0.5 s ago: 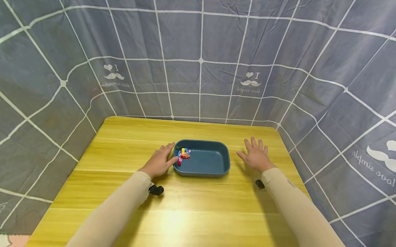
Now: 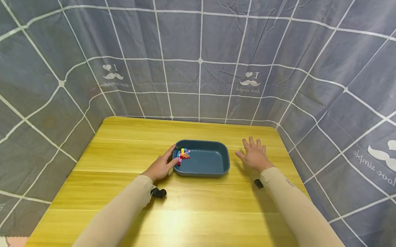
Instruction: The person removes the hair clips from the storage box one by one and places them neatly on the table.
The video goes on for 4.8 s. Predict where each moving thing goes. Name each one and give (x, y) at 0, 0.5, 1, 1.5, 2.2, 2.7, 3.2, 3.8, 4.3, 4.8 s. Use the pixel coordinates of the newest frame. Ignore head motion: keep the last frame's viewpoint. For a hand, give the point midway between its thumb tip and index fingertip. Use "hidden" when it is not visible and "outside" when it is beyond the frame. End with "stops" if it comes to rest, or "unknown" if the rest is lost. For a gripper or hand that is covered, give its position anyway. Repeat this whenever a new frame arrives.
right hand: (238, 145) (233, 145) (223, 140) (204, 141) (186, 149) (182, 153) (181, 155) (179, 160) stops

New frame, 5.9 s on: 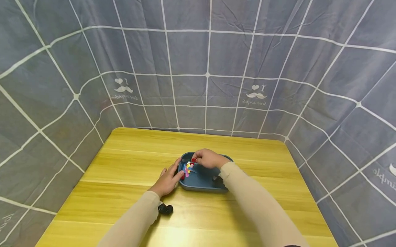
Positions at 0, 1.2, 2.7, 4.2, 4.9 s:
red hair clip: (194, 161) (221, 146) (247, 159) (241, 169) (242, 168)
right hand: (193, 162) (217, 147) (245, 160) (239, 169) (240, 168)

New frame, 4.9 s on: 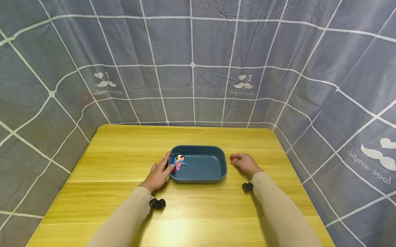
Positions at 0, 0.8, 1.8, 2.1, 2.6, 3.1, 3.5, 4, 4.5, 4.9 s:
right hand: (230, 160) (229, 161) (229, 160) (229, 161) (228, 160) (231, 156) (226, 148) (215, 146) (205, 145) (198, 146)

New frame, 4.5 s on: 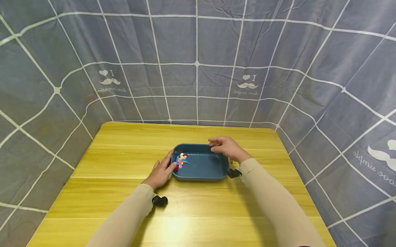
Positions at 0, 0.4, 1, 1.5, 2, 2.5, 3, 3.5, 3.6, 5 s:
light blue hair clip: (186, 163) (186, 163) (186, 163) (186, 163) (186, 163) (186, 163) (186, 163) (179, 155) stops
right hand: (207, 145) (201, 146) (194, 147) (187, 149) (183, 154) (178, 151) (179, 154) stops

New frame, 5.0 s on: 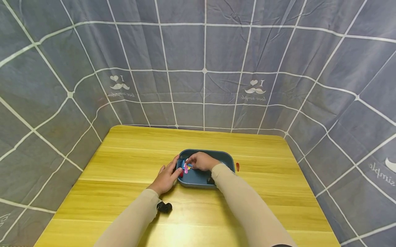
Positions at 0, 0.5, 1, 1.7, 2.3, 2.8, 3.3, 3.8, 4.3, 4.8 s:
light blue hair clip: (190, 165) (194, 162) (202, 152) (215, 146) (235, 147) (245, 155) (246, 160) (245, 164) stops
right hand: (187, 166) (191, 161) (198, 152) (212, 146) (233, 147) (242, 155) (243, 160) (242, 164) stops

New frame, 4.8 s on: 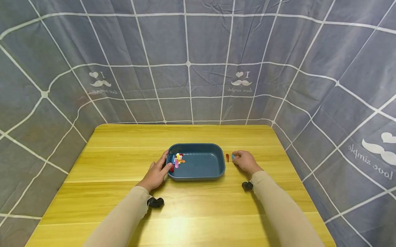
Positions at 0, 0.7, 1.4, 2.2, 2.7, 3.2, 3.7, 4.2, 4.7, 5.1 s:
right hand: (231, 157) (231, 158) (230, 158) (230, 159) (231, 157) (228, 143) (205, 142) (189, 145) (179, 148) (175, 153)

